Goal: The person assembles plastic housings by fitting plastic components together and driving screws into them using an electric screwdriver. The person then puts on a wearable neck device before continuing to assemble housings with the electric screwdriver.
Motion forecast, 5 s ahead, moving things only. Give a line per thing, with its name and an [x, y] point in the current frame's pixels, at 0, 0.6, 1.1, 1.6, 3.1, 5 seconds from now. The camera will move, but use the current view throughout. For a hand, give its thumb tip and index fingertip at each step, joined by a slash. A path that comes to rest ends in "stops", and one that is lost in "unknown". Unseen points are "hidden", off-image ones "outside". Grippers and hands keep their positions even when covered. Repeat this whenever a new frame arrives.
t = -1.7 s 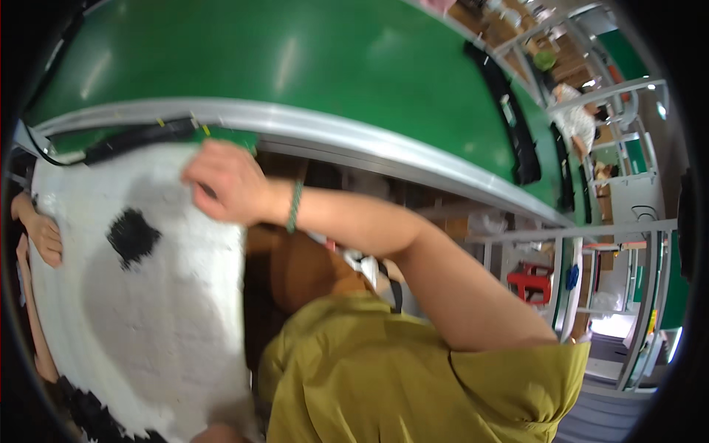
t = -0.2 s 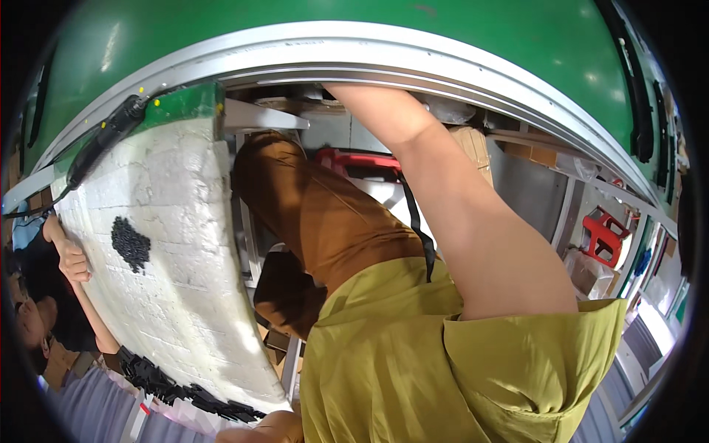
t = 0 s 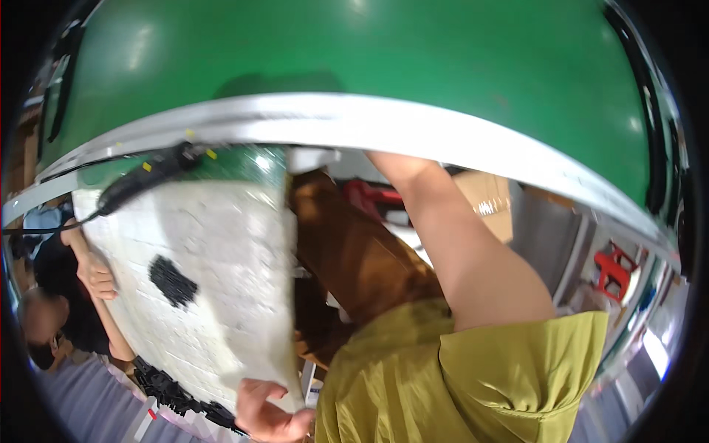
black neckband earphones: hidden hidden [381, 312] [218, 412] [199, 377] hidden
left hand: [311, 413]/[260, 385] [309, 347]/[301, 345] [345, 347]/[318, 334] [270, 413]/[261, 382] [344, 401]/[352, 365] outside
right hand: [413, 276]/[414, 268] [327, 229]/[327, 222] [391, 318]/[377, 310] outside/[213, 422] [377, 432]/[327, 441] unknown

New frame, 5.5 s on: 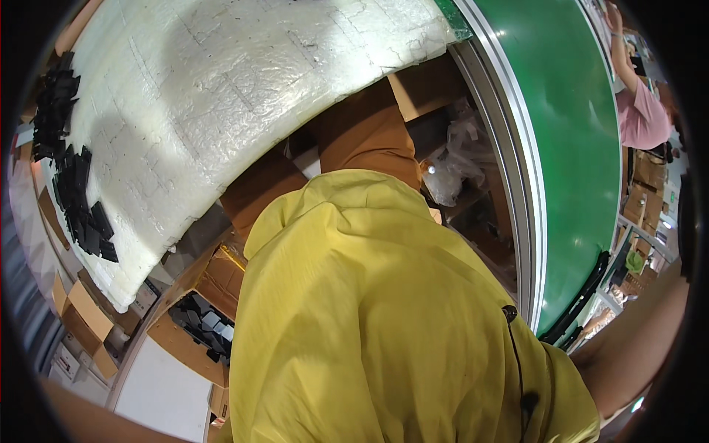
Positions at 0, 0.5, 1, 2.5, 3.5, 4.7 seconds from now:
black neckband earphones: hidden [617, 394] [494, 380] [424, 422] [408, 414] hidden
right hand: outside [571, 438]/outside outside/[596, 425] outside [347, 203]/[330, 201] [387, 331]/[365, 269]

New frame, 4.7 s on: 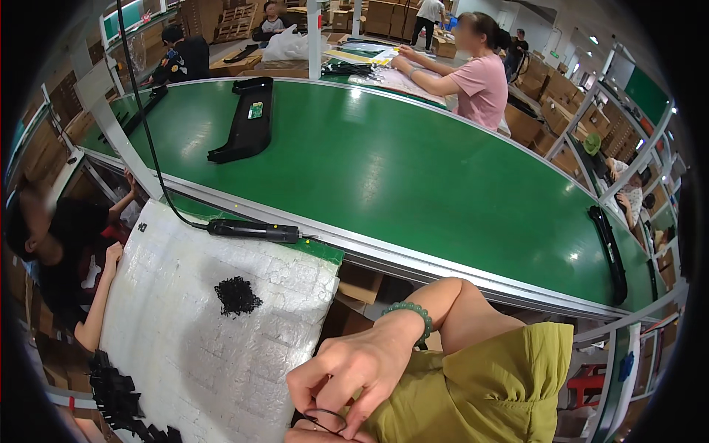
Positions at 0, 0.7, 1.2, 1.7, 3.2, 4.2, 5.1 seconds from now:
right hand: [353, 433]/[337, 420] [378, 413]/[379, 407] outside outside outside outside outside

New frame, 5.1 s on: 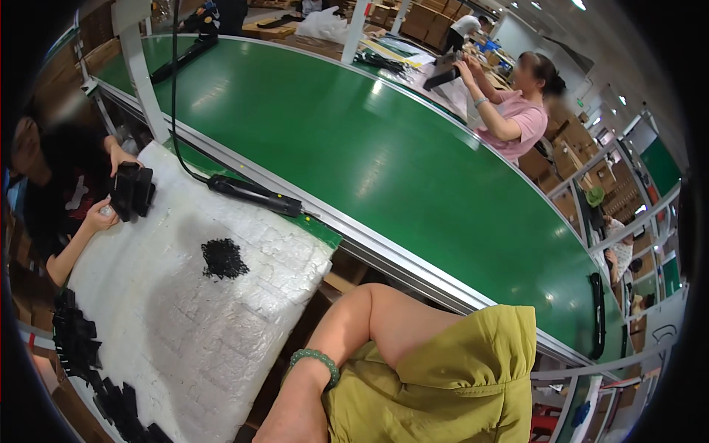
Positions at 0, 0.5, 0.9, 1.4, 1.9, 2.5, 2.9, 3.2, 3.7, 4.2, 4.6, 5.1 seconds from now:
right hand: outside outside [236, 401]/[224, 395] [216, 373]/[212, 376] [212, 366]/[208, 369] [215, 367]/[208, 370] [214, 368]/[208, 370] [214, 368]/[208, 370] [214, 367]/[208, 370] [215, 370]/[209, 371] [225, 366]/[217, 367] [213, 278]/[203, 272]

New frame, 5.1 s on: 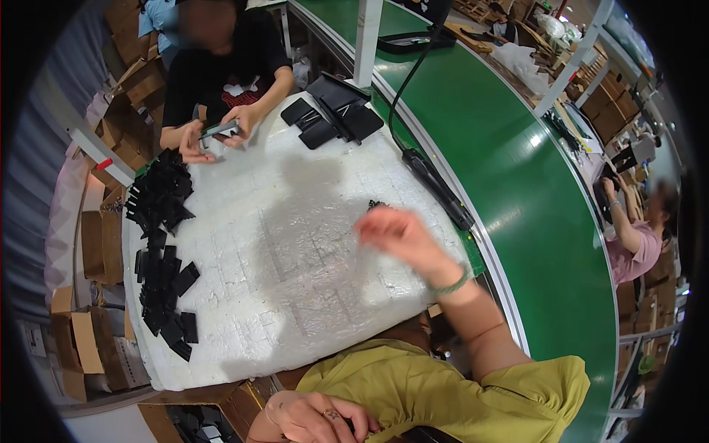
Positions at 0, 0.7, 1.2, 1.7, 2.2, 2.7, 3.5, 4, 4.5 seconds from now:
black plastic housing with metal pins: [309, 123] [309, 123] [289, 141] [277, 239] [296, 286] [280, 294] [242, 303] [162, 323] [191, 289]
left hand: outside outside outside outside outside outside [225, 306]/[224, 260] [149, 323]/[163, 276] [178, 292]/[180, 266]
right hand: [364, 240]/[356, 228] [340, 147]/[331, 129] [305, 154]/[303, 152] [332, 229]/[327, 231] [367, 272]/[351, 272] [353, 271]/[328, 276] [255, 256]/[247, 255] [172, 195]/[166, 194] [169, 224]/[172, 227]

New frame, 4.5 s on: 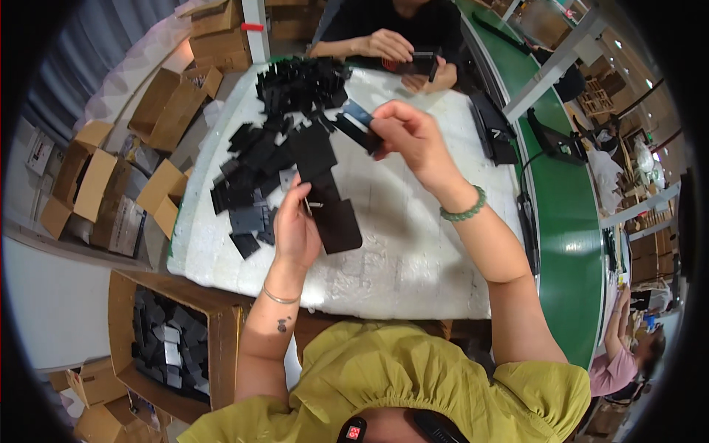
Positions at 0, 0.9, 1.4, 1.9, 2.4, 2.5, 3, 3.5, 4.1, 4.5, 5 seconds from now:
black plastic housing with metal pins: [325, 190] [437, 231] [449, 224] [452, 236] [450, 237] [449, 239] [448, 241] [455, 233] [454, 238] [455, 242] [454, 250]
small black plastic flap: [357, 125] [428, 224] [445, 223] [448, 236] [452, 236] [451, 237] [451, 239] [454, 235] [453, 239] [453, 242] [448, 249]
left hand: [303, 185]/[320, 164] [428, 239]/[426, 186] [402, 239]/[408, 196] [417, 247]/[428, 244] [432, 243]/[437, 239] [433, 244]/[438, 238] [429, 248]/[438, 241] [431, 258]/[439, 247] [439, 253]/[446, 248] [439, 259]/[453, 252] [445, 269]/[453, 246]
right hand: [376, 122]/[373, 127] [432, 214]/[439, 176] [468, 227]/[467, 211] [461, 244]/[465, 226] [454, 252]/[462, 232] [453, 252]/[461, 233] [450, 258]/[457, 237] [461, 246]/[466, 227] [457, 258]/[468, 229] [457, 261]/[468, 233] [460, 261]/[460, 237]

